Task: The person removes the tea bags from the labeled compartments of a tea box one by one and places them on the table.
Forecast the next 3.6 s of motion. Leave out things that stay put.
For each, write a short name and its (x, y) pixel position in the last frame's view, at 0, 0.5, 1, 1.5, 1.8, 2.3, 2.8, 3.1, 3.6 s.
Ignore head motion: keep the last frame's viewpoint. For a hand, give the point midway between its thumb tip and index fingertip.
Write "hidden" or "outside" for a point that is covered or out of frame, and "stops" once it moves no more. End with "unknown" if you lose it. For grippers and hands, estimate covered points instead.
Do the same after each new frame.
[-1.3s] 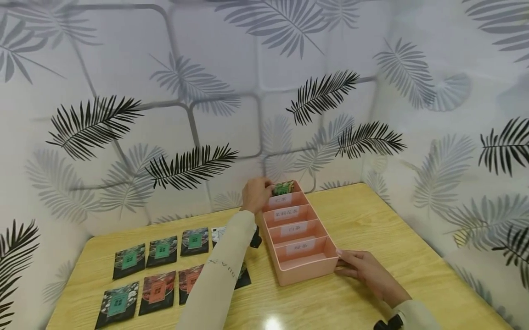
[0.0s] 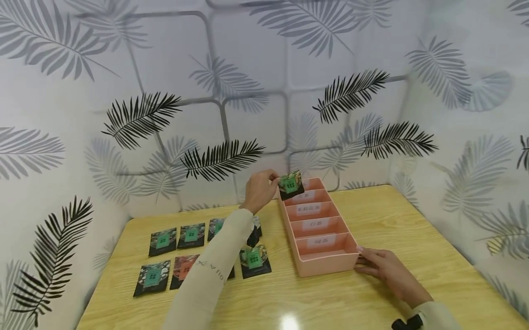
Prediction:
green and black tea bag: (291, 185) (288, 191) (278, 202) (271, 223) (267, 234) (261, 249) (258, 275) (258, 283) hidden
left hand: (281, 177) (276, 182) (265, 192) (258, 209) (254, 219) (248, 233) (247, 254) (247, 261) unknown

